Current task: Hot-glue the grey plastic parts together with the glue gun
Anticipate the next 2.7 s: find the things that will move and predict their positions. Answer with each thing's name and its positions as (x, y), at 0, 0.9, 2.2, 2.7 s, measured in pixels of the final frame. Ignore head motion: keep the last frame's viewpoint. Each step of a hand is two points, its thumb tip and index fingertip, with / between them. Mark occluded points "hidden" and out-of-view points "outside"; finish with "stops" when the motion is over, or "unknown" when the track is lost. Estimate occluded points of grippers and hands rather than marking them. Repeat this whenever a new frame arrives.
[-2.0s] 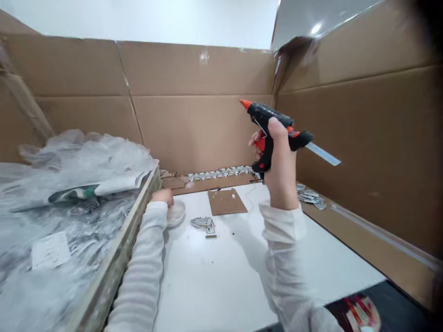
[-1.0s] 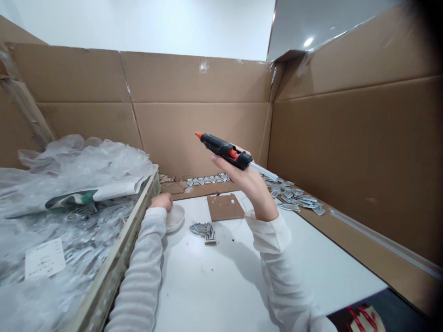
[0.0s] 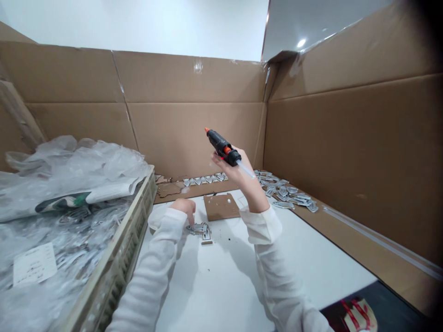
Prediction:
black and orange hot glue gun: (222, 148) (213, 155) (210, 150) (196, 163)
grey arch-shaped plastic part: (196, 229) (207, 186) (203, 193) (184, 177)
left hand: (191, 225)/(195, 215) (202, 180)/(203, 180) (207, 180)/(212, 171) (188, 156)/(188, 165)
right hand: (212, 157)/(216, 159) (205, 165)/(209, 168) (203, 162)/(204, 160) (186, 172)/(186, 171)

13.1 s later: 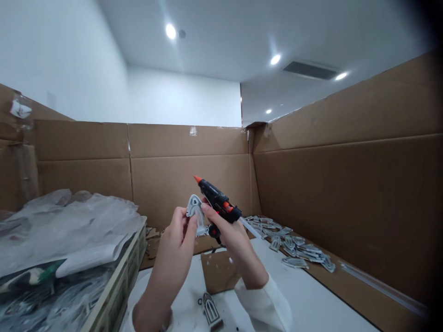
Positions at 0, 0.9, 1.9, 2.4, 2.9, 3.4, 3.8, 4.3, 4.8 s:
black and orange hot glue gun: (217, 201) (212, 211) (213, 211) (212, 211) (224, 195) (219, 204) (211, 211) (212, 210) (215, 211)
grey arch-shaped plastic part: (197, 215) (182, 211) (183, 211) (181, 209) (180, 215) (178, 221) (180, 220) (181, 220) (183, 222)
left hand: (198, 215)/(195, 223) (187, 208)/(184, 207) stops
right hand: (205, 206)/(203, 203) (213, 204)/(213, 218) (215, 204)/(216, 218) (213, 204)/(218, 222) (223, 192)/(221, 209) (223, 197)/(217, 215) (213, 205)/(211, 215) (214, 203)/(214, 220) (219, 203)/(219, 220)

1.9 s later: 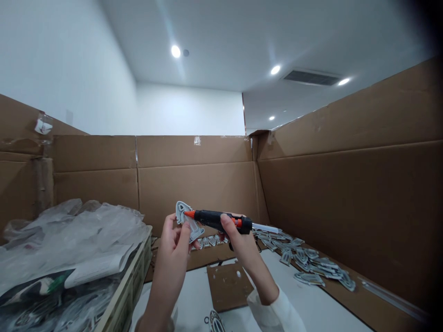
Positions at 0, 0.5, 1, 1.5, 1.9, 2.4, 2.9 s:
black and orange hot glue gun: (218, 220) (216, 221) (228, 205) (224, 214) (216, 221) (217, 220) (220, 221)
grey arch-shaped plastic part: (188, 220) (186, 219) (185, 225) (183, 231) (185, 230) (187, 230) (189, 232)
right hand: (220, 214)/(221, 228) (218, 214)/(223, 233) (227, 201)/(226, 218) (228, 206)/(222, 225) (217, 214)/(216, 225) (219, 213)/(219, 230) (223, 212)/(224, 230)

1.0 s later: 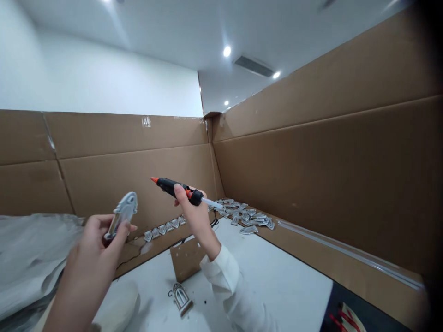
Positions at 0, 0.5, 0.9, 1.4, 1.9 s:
black and orange hot glue gun: (176, 189) (171, 199) (164, 207) (165, 207) (169, 207)
right hand: (174, 186)/(176, 203) (173, 191)/(171, 211) (164, 201)/(166, 212) (165, 199)/(170, 216) (170, 198)/(175, 215)

